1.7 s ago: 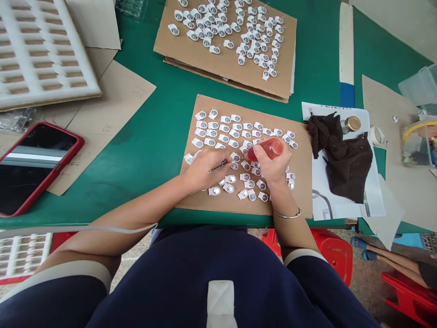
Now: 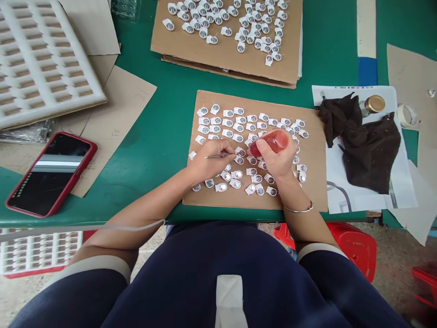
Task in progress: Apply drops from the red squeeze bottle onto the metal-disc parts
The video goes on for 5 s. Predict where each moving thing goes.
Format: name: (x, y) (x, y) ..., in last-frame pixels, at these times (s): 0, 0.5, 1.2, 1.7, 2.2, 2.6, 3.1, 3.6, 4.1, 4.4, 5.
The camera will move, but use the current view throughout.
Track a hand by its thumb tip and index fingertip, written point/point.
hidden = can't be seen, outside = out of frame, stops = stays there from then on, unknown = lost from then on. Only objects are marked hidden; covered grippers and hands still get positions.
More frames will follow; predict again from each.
red squeeze bottle: (270, 143) (267, 143) (308, 134) (343, 132) (352, 133) (272, 140) (265, 142) (245, 144) stops
thin metal pick tool with yellow end: (218, 156) (221, 155) (220, 156) (174, 153) (212, 180) (221, 190) (220, 191) (223, 194) stops
left hand: (235, 156)/(233, 158) (234, 156)/(233, 159) (236, 156)/(236, 156) (207, 149)/(201, 147) (220, 169)/(222, 169) (214, 178)/(220, 175) (216, 179)/(220, 177) (220, 177)/(223, 180) stops
right hand: (256, 141)/(264, 139) (255, 142)/(262, 138) (321, 126)/(298, 128) (376, 122)/(338, 125) (374, 123)/(333, 116) (273, 134)/(270, 130) (260, 138)/(262, 131) (229, 143)/(240, 139) stops

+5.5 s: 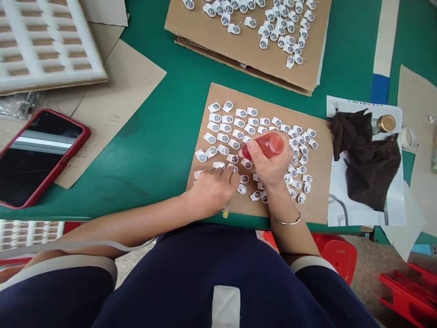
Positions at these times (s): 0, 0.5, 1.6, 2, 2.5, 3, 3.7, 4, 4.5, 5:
red squeeze bottle: (264, 146) (267, 146) (271, 170) (272, 178) (269, 176) stops
thin metal pick tool with yellow end: (229, 200) (229, 198) (220, 152) (216, 157) (217, 156) (218, 156) (216, 154) stops
left hand: (226, 179)/(229, 181) (225, 181)/(228, 180) (233, 162)/(230, 164) (229, 162)/(228, 165) stops

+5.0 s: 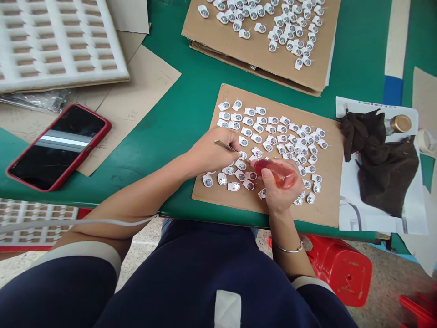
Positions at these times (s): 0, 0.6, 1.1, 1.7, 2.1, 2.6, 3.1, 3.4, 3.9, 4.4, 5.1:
red squeeze bottle: (275, 172) (273, 171) (290, 171) (326, 147) (322, 151) (318, 152) (284, 154) (275, 154) (270, 154) (270, 154) (273, 152)
thin metal pick tool with yellow end: (227, 146) (225, 144) (227, 144) (216, 172) (221, 182) (223, 182) (229, 201) (230, 206) stops
left hand: (237, 155)/(236, 158) (237, 155)/(236, 156) (240, 155)/(237, 157) (239, 168)/(236, 166) (234, 179)/(235, 178) (234, 177)/(234, 176) (235, 185)/(233, 189) stops
right hand: (262, 170)/(273, 161) (259, 170)/(270, 161) (285, 171)/(293, 160) (342, 131)/(318, 135) (333, 141)/(313, 144) (325, 142)/(308, 144) (268, 150)/(274, 148) (256, 152)/(264, 152) (252, 153)/(262, 149) (254, 151)/(262, 149) (257, 149)/(268, 145)

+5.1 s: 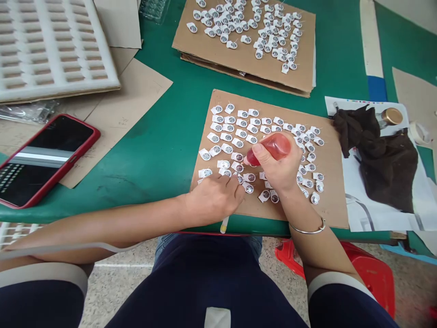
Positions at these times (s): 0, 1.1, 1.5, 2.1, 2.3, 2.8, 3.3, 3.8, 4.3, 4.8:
red squeeze bottle: (269, 149) (269, 154) (294, 154) (281, 188) (279, 186) (277, 185) (277, 185) (276, 185) (274, 185) (271, 184)
thin metal pick tool with yellow end: (229, 211) (228, 209) (214, 176) (215, 176) (215, 175) (215, 176) (215, 175) (215, 172) (213, 167) (213, 164)
left hand: (234, 189)/(233, 192) (233, 188)/(231, 194) (230, 174)/(229, 177) (230, 174)/(230, 177) (229, 174)/(229, 178) (229, 174)/(230, 177) (229, 175)/(231, 177) (230, 174)/(230, 176) stops
right hand: (252, 147)/(263, 143) (247, 157)/(261, 148) (269, 156)/(282, 142) (266, 183)/(279, 175) (263, 182)/(277, 174) (263, 181)/(276, 173) (262, 182)/(275, 174) (261, 183)/(273, 175) (258, 183)/(271, 174) (255, 183)/(268, 175)

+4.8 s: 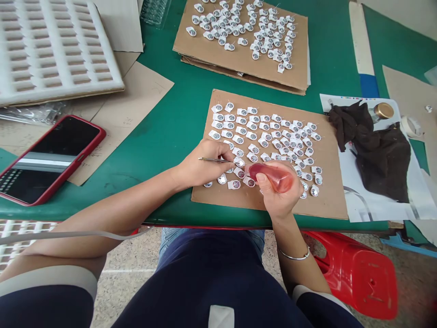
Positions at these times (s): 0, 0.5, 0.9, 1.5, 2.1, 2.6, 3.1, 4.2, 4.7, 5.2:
red squeeze bottle: (272, 175) (347, 162) (300, 122) (291, 138) (286, 139) (260, 145) (250, 151) stops
thin metal pick tool with yellow end: (216, 159) (208, 149) (195, 170) (203, 185) (205, 183) (213, 208) (216, 216) stops
left hand: (232, 165)/(231, 167) (236, 158)/(233, 158) (221, 167)/(219, 168) (218, 181)/(220, 183) (219, 178)/(221, 180) (221, 189)/(218, 194) (226, 192)/(223, 194) stops
right hand: (257, 175)/(268, 167) (344, 155)/(331, 145) (298, 111)/(293, 110) (286, 128)/(278, 128) (280, 132)/(272, 131) (244, 144)/(246, 143) (231, 151)/(239, 149) (232, 147)/(239, 147) (234, 146)/(243, 144) (232, 149)/(244, 146)

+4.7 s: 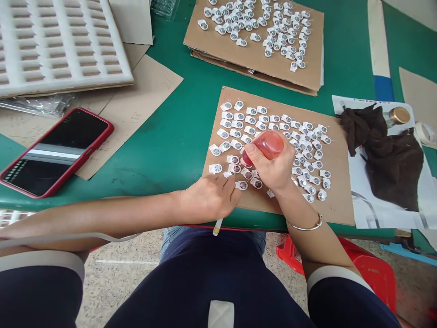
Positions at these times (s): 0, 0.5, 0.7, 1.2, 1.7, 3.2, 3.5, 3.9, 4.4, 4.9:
red squeeze bottle: (264, 148) (264, 149) (263, 150) (292, 172) (279, 176) (275, 177) (275, 177) (275, 178) (273, 178) (268, 179)
thin metal pick tool with yellow end: (221, 215) (221, 214) (221, 211) (213, 186) (212, 188) (212, 185) (210, 179) (210, 179) (210, 174) (208, 161)
left hand: (234, 190)/(229, 194) (233, 190)/(228, 194) (231, 189)/(228, 194) (223, 180)/(222, 185) (224, 182)/(223, 186) (225, 178)/(226, 180) (226, 177)/(225, 178) (226, 176)/(224, 178) (225, 175)/(224, 177) (228, 171)/(225, 170)
right hand: (245, 146)/(254, 144) (243, 149)/(255, 146) (240, 152)/(252, 148) (278, 167)/(287, 154) (263, 172)/(274, 165) (260, 175)/(270, 168) (260, 174)/(270, 168) (260, 175)/(270, 168) (258, 176)/(267, 168) (253, 177)/(263, 168)

